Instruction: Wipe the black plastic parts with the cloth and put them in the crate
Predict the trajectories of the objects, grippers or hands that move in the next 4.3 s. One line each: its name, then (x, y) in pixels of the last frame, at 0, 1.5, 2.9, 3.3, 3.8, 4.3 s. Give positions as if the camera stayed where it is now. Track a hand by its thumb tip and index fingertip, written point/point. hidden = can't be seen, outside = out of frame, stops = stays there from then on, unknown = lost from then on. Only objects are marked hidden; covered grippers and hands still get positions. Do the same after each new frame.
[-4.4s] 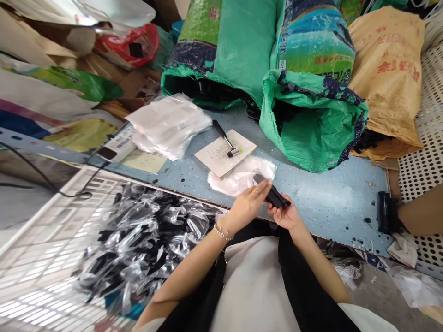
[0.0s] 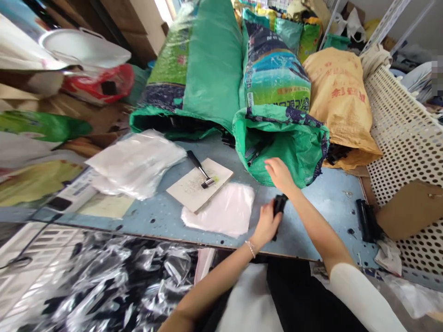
black plastic part: (278, 212) (284, 221) stops
black plastic part: hidden (255, 194) (276, 221) stops
black plastic part: hidden hidden hidden (263, 178) (260, 196) (265, 210)
left hand: (279, 212)/(276, 197) (261, 185)/(256, 186) (271, 210)/(271, 197) (271, 181)/(257, 167) (268, 199)/(267, 188) (262, 214)/(260, 199)
right hand: (268, 166)/(263, 164) (263, 214)/(264, 207) (270, 142)/(272, 136) (275, 202)/(272, 185) (279, 200)/(274, 194) (271, 149)/(270, 146)

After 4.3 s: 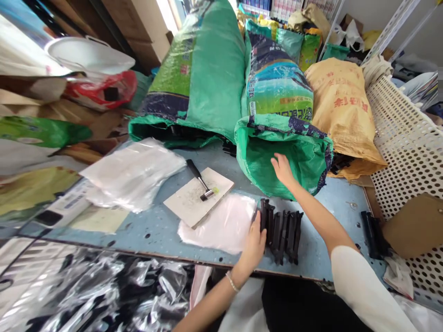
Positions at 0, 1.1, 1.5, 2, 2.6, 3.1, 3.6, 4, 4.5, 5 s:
black plastic part: (294, 236) (294, 236) (294, 236) (305, 230) (311, 235) (316, 240) stops
black plastic part: (280, 236) (280, 236) (280, 236) (292, 234) (302, 240) stops
black plastic part: (267, 224) (285, 232) stops
black plastic part: hidden (265, 222) (264, 231) (266, 230) (272, 225) stops
black plastic part: hidden hidden hidden hidden hidden (267, 161) (265, 214) (268, 248) (250, 248) (257, 227)
left hand: (263, 228)/(261, 212) (267, 212)/(274, 212) (267, 225)/(265, 209) (264, 223)/(261, 209) (267, 232)/(265, 213) (274, 225)/(273, 210) (270, 219)/(261, 196) (270, 244)/(267, 216) (250, 235)/(254, 222) (245, 230)/(243, 220)
right hand: (273, 159)/(272, 156) (283, 244)/(277, 225) (275, 232)/(275, 238) (296, 242)/(296, 232) (259, 141)/(262, 136) (271, 168)/(278, 157) (281, 229)/(276, 221) (280, 237)/(280, 228) (255, 293)/(257, 282) (257, 252)/(258, 231)

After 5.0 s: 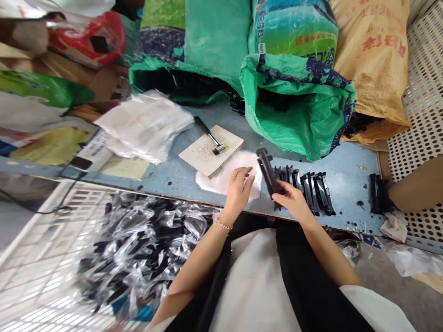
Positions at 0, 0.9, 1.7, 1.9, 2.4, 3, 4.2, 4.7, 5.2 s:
black plastic part: (296, 183) (296, 183) (296, 183) (296, 183) (296, 183) (296, 183) (296, 183) (296, 183) (280, 193)
black plastic part: (282, 177) (282, 177) (282, 177) (282, 177) (279, 185) (284, 191) (266, 186) (243, 192) hidden
black plastic part: (269, 177) (269, 175) (260, 192) (252, 183) hidden hidden hidden hidden hidden
clear plastic bag: hidden hidden hidden hidden (245, 176) (248, 177) (246, 175) (243, 185) hidden
left hand: (257, 179)/(255, 172) (235, 176)/(245, 165) (246, 202)/(259, 187) (256, 219)/(269, 203) unknown
right hand: (269, 196)/(269, 182) (276, 181)/(270, 185) (270, 192)/(262, 203) (260, 199)/(257, 199) (273, 200)/(279, 183) (284, 202)/(282, 189) (276, 187)/(259, 191) (260, 223)/(252, 203) (285, 203)/(288, 188)

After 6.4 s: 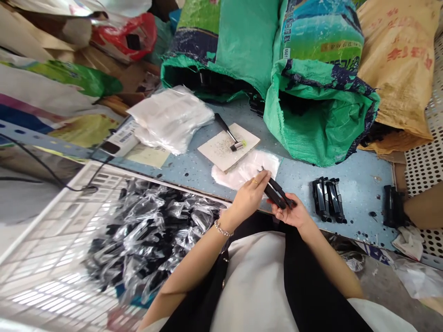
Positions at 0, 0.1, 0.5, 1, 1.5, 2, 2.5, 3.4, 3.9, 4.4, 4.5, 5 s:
black plastic part: (336, 200) (336, 200) (336, 200) (336, 200) (336, 200) (336, 200) (336, 200) (314, 184) (276, 190) (282, 189) stops
black plastic part: (321, 199) (321, 199) (321, 199) (307, 189) (298, 190) (278, 191) (273, 186) hidden hidden hidden hidden hidden
black plastic part: (276, 192) (272, 184) (234, 251) hidden hidden hidden hidden hidden hidden hidden hidden hidden
clear plastic bag: (262, 174) (269, 178) (231, 238) hidden hidden hidden hidden hidden hidden hidden hidden hidden
clear plastic bag: hidden hidden (258, 175) (258, 175) (261, 175) (262, 174) (269, 182) hidden hidden hidden hidden hidden
left hand: (257, 191)/(272, 174) (264, 203)/(283, 188) (223, 252)/(239, 232) (238, 224)/(238, 224) (263, 178)/(264, 183) (257, 176)/(266, 166) (275, 217)/(289, 199) (267, 174)/(265, 175) (256, 175)/(257, 178) (260, 176)/(262, 178) (259, 176)/(261, 178) (256, 174)/(258, 177)
right hand: (282, 194)/(273, 200) (278, 191)/(273, 196) (300, 206)/(297, 193) (301, 192)/(301, 179) (300, 201)/(306, 189) (287, 197)/(280, 199) (269, 214)/(270, 199) (313, 199)/(321, 186) (286, 199)/(283, 200) (293, 193)/(278, 199) stops

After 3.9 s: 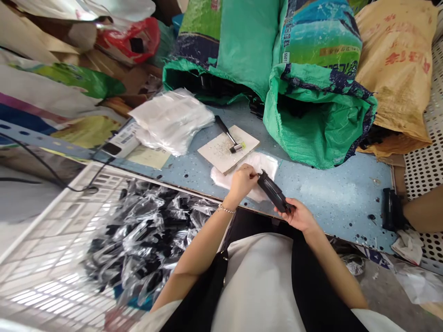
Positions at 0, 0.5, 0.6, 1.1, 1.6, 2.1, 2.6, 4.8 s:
black plastic part: (274, 193) (280, 192) (281, 192) (283, 192) (286, 194) (281, 191) (274, 188) hidden
green woven sack with blue print: (320, 76) (320, 76) (320, 76) (320, 76) (320, 76) (320, 76) (320, 76) (309, 71)
left hand: (255, 177)/(255, 181) (259, 178)/(261, 180) (258, 179)/(260, 180) (255, 176)/(257, 180) (259, 178)/(260, 181) (242, 181)/(253, 173) (253, 188)/(267, 174) unknown
right hand: (285, 202)/(282, 202) (291, 196)/(276, 202) (291, 196)/(277, 201) (292, 195)/(278, 201) (297, 197)/(281, 205) (291, 195)/(277, 201) (282, 189)/(271, 199) (342, 90)/(322, 97)

